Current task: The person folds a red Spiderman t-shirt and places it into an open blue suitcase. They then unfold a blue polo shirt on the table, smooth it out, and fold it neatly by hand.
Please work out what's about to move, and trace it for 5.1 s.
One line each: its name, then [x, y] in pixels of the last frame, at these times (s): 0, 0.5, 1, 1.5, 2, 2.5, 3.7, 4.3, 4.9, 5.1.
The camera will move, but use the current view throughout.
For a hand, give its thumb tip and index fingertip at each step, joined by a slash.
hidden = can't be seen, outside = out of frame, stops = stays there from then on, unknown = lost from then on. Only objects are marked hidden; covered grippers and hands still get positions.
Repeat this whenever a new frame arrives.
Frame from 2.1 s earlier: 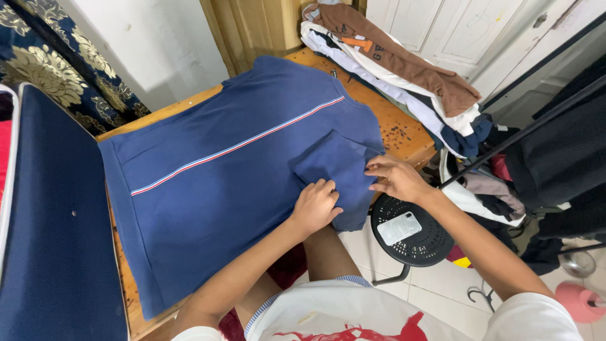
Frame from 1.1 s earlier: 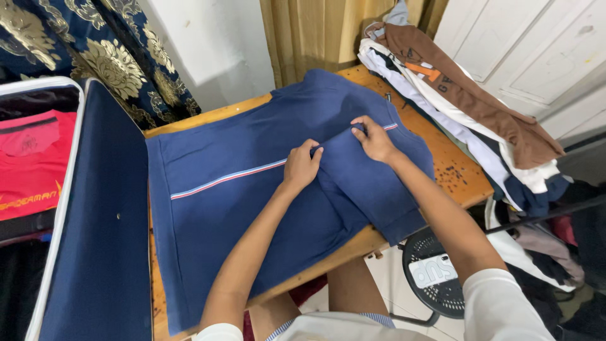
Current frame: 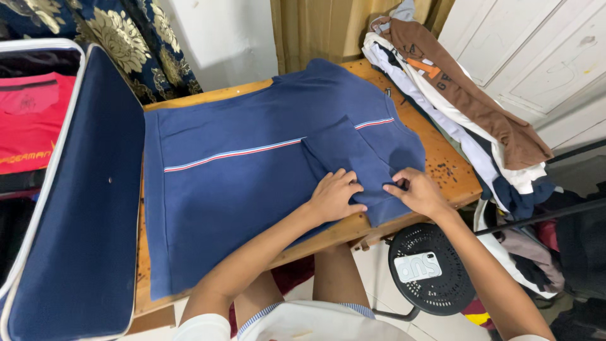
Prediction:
blue long-sleeved shirt with stripe: [276, 170] [276, 168] [287, 167] [286, 161] [282, 166] [273, 167] [277, 174] [281, 173] stops
left hand: [363, 211]/[360, 194] [341, 137]/[337, 131] [267, 76]/[262, 73] [263, 94]/[253, 75] [247, 80]/[234, 73] [284, 139]/[278, 132] [348, 227]/[343, 219] [348, 210]/[345, 184] [352, 213]/[330, 180] [353, 213]/[326, 180]
right hand: [386, 189]/[396, 182] [361, 115]/[359, 112] [297, 70]/[297, 59] [288, 71]/[281, 66] [281, 95]/[274, 89] [342, 139]/[337, 133] [431, 193]/[420, 185] [368, 188]/[366, 178] [394, 205]/[398, 176] [394, 190]/[398, 175]

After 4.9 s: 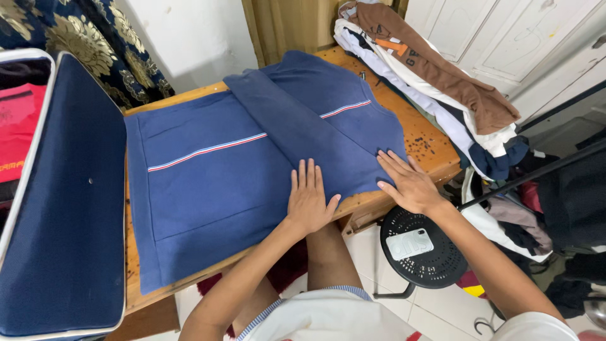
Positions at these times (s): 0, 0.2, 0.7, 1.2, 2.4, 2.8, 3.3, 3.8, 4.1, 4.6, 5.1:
left hand: [338, 197]/[314, 167] [339, 197]/[309, 167] [341, 198]/[310, 167] [326, 191]/[301, 160] [246, 205]/[225, 179] [247, 209]/[226, 183] [247, 133]/[233, 118] [240, 107]/[235, 95] [239, 102]/[237, 98] [233, 95]/[219, 86] [240, 103]/[222, 89]
right hand: [378, 185]/[379, 156] [377, 170]/[380, 156] [353, 182]/[348, 155] [325, 174]/[319, 153] [340, 165]/[341, 141] [343, 169]/[343, 143] [294, 127]/[296, 114] [265, 107]/[269, 94] [264, 109]/[267, 93] [265, 109]/[267, 94] [243, 95]/[239, 80]

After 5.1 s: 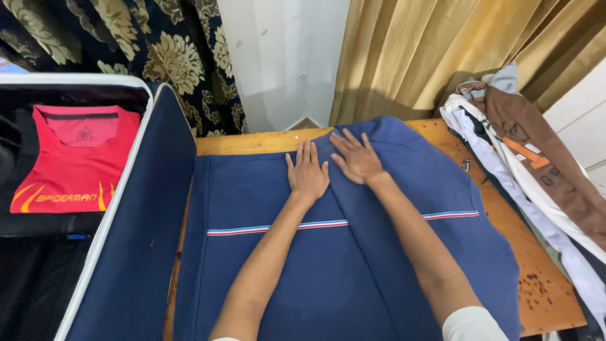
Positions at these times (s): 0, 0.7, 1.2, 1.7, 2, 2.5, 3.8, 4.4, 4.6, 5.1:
blue long-sleeved shirt with stripe: [345, 235] [346, 240] [344, 243] [342, 248] [346, 254] [354, 259] [354, 247] [353, 239] stops
left hand: [326, 163]/[311, 143] [326, 164]/[311, 143] [327, 164]/[312, 143] [332, 167]/[320, 143] [379, 249]/[369, 215] [387, 260]/[375, 224] [298, 258]/[276, 225] [314, 217]/[308, 188] [276, 204]/[266, 179] [261, 167]/[235, 158]
right hand: [334, 158]/[333, 138] [377, 193]/[382, 169] [374, 229]/[376, 200] [409, 251]/[415, 219] [401, 256]/[408, 225] [450, 307]/[455, 269] [421, 238]/[433, 228] [373, 215]/[376, 191] stops

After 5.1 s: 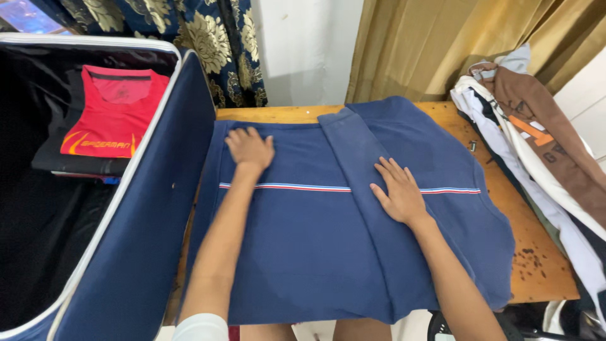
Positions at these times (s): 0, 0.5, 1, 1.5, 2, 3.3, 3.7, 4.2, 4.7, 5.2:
blue long-sleeved shirt with stripe: [350, 208] [350, 212] [349, 218] [353, 213] [354, 214] [338, 206] [337, 204] [348, 198] [344, 203] [342, 205]
left hand: [272, 137]/[249, 128] [368, 175]/[358, 149] [368, 178]/[356, 152] [311, 198]/[298, 169] [272, 195]/[256, 174] [372, 107]/[364, 105] [372, 99]/[368, 101] [390, 126]/[389, 123] [369, 107]/[358, 108] [369, 102]/[362, 101]
right hand: [373, 187]/[378, 166] [376, 193]/[381, 172] [429, 243]/[437, 214] [389, 240]/[393, 211] [388, 238]/[392, 212] unknown

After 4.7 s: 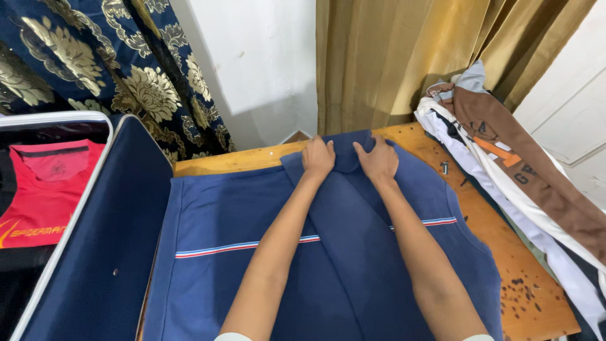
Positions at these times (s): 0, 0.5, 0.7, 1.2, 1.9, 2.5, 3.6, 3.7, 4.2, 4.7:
blue long-sleeved shirt with stripe: [320, 244] [319, 245] [316, 251] [321, 253] [319, 243] [315, 247] [318, 248] [318, 246] [317, 256] [318, 267]
left hand: [331, 140]/[321, 142] [330, 135]/[324, 134] [331, 126]/[323, 123] [325, 177]/[323, 170] [332, 144]/[322, 144] [327, 144]/[323, 144] [335, 175]/[325, 169] [334, 173]/[326, 170] [337, 179]/[332, 179] [319, 251]/[313, 246]
right hand: [357, 145]/[373, 138] [375, 144]/[379, 133] [385, 142]/[392, 132] [381, 184]/[385, 178] [370, 154]/[376, 154] [382, 153]/[384, 153] [365, 179]/[374, 174] [367, 178]/[374, 174] [381, 181]/[387, 179] [375, 252]/[379, 259]

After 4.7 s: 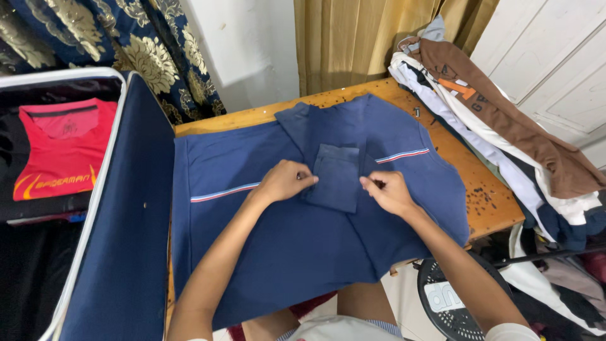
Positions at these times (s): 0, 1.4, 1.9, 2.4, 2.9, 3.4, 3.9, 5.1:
blue long-sleeved shirt with stripe: [315, 197] [318, 207] [319, 213] [320, 200] [312, 194] [303, 182] [308, 183] [310, 182]
left hand: [315, 181]/[310, 179] [318, 236]/[315, 227] [314, 248]/[311, 262] [304, 197]/[308, 193] [297, 121]/[299, 114] [305, 104]/[310, 99] [302, 106]/[302, 99] [309, 111]/[305, 97]
right hand: [362, 179]/[366, 186] [341, 240]/[339, 233] [351, 237]/[338, 246] [376, 189]/[369, 190] [384, 117]/[382, 111] [369, 93]/[366, 90] [375, 91]/[372, 90] [321, 115]/[322, 95]

